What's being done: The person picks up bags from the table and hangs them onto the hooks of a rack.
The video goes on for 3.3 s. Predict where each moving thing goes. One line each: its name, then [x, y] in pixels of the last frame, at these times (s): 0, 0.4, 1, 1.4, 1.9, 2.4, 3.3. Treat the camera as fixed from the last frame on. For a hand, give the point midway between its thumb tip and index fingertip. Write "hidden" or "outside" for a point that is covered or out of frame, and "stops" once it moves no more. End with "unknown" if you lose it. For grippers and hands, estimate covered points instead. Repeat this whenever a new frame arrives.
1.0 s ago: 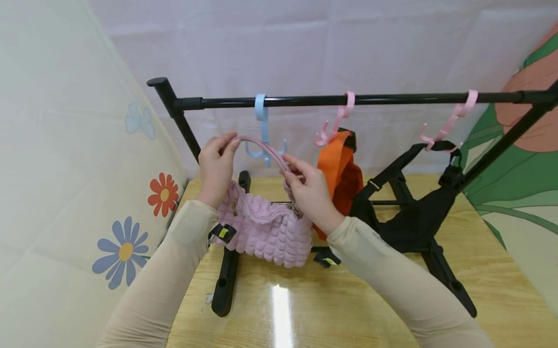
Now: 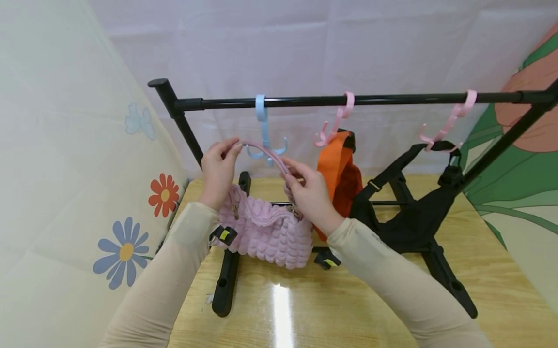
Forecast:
left hand: [241, 140] [242, 140] [245, 147] [245, 152] [245, 157] [245, 162] unknown
right hand: [284, 166] [285, 168] [286, 173] [283, 178] [282, 184] [288, 196] unknown

